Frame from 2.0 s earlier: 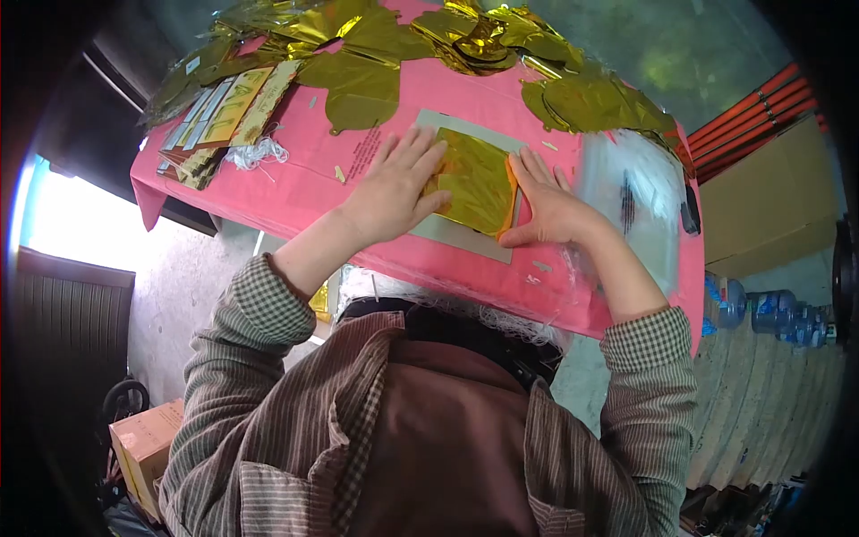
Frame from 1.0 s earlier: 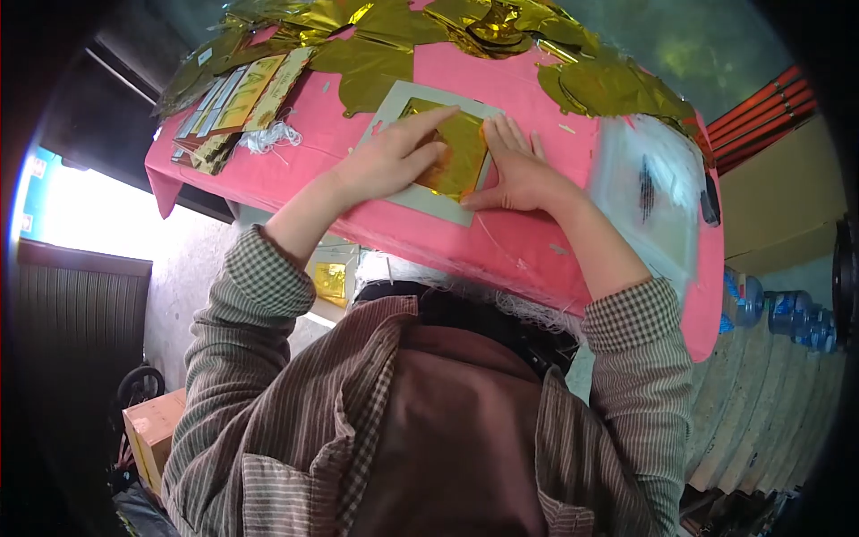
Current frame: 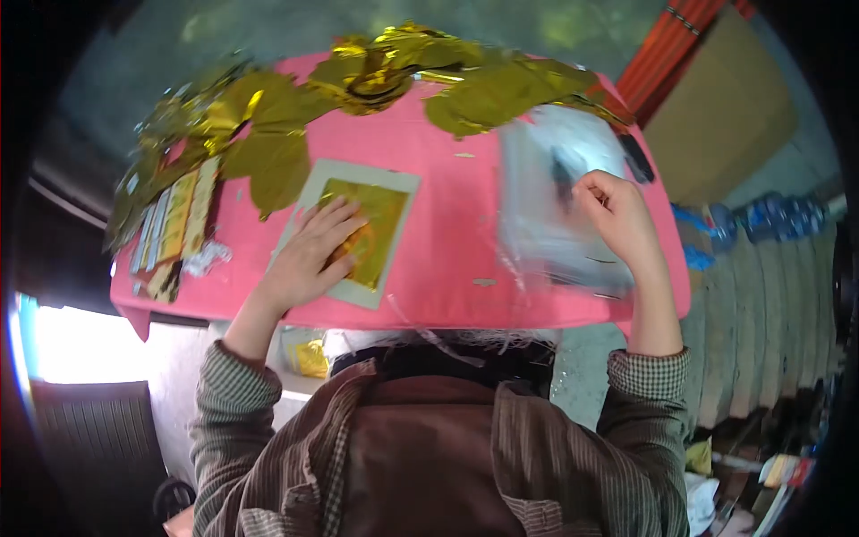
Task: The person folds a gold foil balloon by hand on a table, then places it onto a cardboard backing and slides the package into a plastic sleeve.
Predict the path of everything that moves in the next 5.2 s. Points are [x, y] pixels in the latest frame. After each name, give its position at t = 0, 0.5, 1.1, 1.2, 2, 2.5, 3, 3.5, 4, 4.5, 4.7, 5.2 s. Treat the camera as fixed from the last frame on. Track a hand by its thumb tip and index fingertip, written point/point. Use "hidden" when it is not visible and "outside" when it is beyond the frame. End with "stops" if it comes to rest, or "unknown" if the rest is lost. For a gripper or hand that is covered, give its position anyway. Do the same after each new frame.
folded gold foil balloon: [360, 231] [360, 231] [360, 231] [360, 231] [360, 231] [381, 234] [368, 233] [353, 235] [343, 241] [340, 238] [331, 234] [331, 233]
grey cardboard backing: [348, 231] [348, 231] [348, 231] [348, 231] [348, 231] [367, 235] [355, 239] [348, 230] [339, 238] [336, 235] [326, 230] [325, 231]
clear plastic sleeve with warning text: [348, 231] [348, 231] [348, 231] [348, 231] [348, 231] [365, 236] [351, 242] [344, 237] [329, 249] [322, 246] [308, 242] [303, 246]
left hand: [348, 259]/[362, 219] [379, 260]/[394, 219] [384, 256]/[394, 219] [381, 250]/[392, 218] [374, 246]/[389, 214] [394, 269]/[392, 217] [385, 275]/[379, 219] [380, 266]/[379, 230] [404, 316]/[398, 286] [405, 319]/[401, 285] stops
right hand: [581, 195]/[580, 196] [608, 185]/[611, 182] [607, 174]/[609, 177] [618, 177]/[619, 177] [481, 199]/[486, 201] [456, 196]/[454, 179] [449, 215]/[454, 203] [445, 227]/[445, 210] [412, 243]/[407, 229] [405, 246]/[404, 238] [394, 236]/[400, 234] [404, 228]/[406, 225]

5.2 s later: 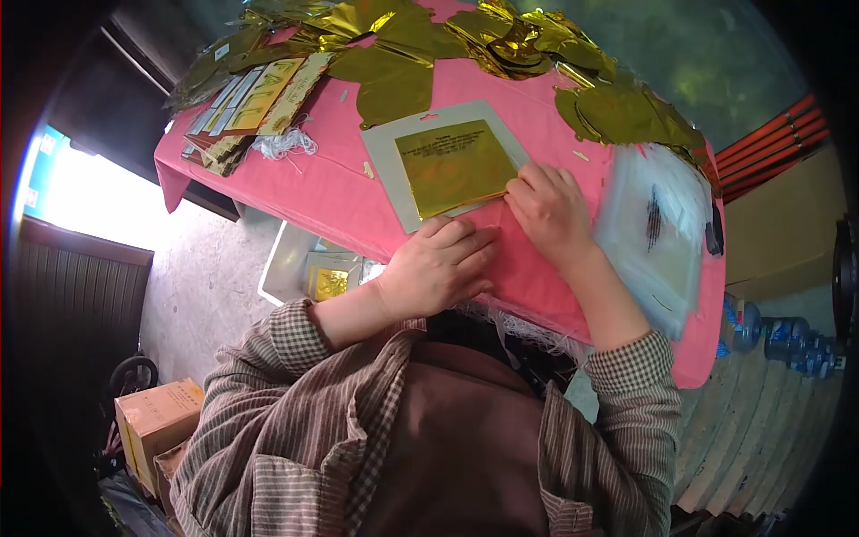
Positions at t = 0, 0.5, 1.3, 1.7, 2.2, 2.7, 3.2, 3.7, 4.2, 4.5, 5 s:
left hand: [480, 286]/[496, 245] [466, 320]/[482, 307] [409, 209]/[422, 190] [415, 223]/[423, 192] [410, 222]/[422, 190] [424, 259]/[432, 220] [412, 260]/[422, 234] [401, 247]/[405, 236] [392, 228]/[391, 224] [394, 226]/[390, 223] [392, 227]/[391, 213]
right hand: [515, 197]/[519, 194] [486, 233]/[489, 227] [432, 248]/[434, 242] [449, 255]/[450, 247] [770, 198]/[762, 191] [562, 209]/[563, 201] [536, 198]/[547, 197] [543, 216]/[548, 198] [532, 204]/[532, 201] [524, 191]/[526, 192] [523, 194]/[526, 195]

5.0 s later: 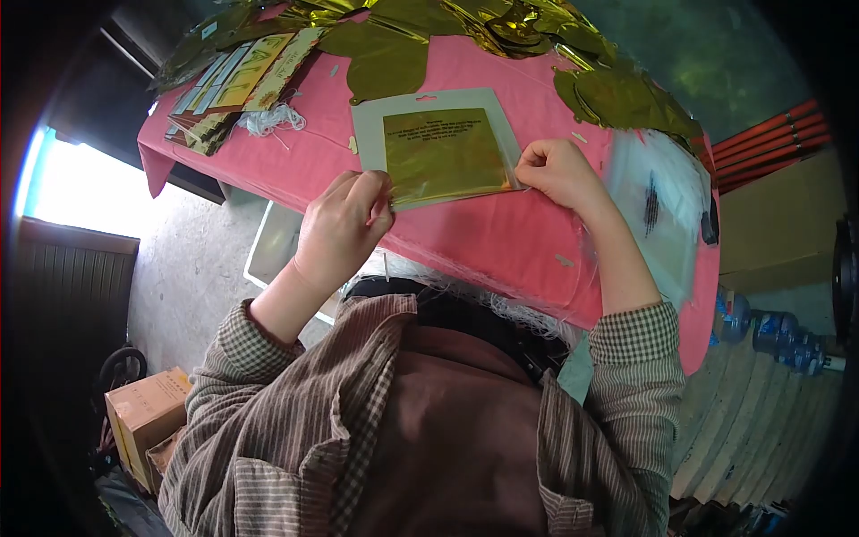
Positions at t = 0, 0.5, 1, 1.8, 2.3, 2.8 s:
folded gold foil balloon: [443, 154] [444, 156] [446, 151] [450, 144] [447, 150] [462, 132]
grey cardboard backing: [438, 149] [440, 150] [442, 145] [444, 137] [444, 145] [458, 118]
clear plastic sleeve with warning text: [438, 149] [440, 150] [442, 145] [444, 137] [444, 145] [458, 118]
left hand: [384, 205]/[384, 190] [369, 204]/[369, 185] [407, 209]/[407, 180] [432, 219]/[444, 170] [416, 102]/[413, 85] [450, 59]/[441, 60]
right hand: [520, 173]/[524, 174] [522, 171]/[531, 175] [536, 180]/[537, 166] [518, 147]/[528, 146] [512, 154]/[525, 146] [528, 124]/[527, 119]

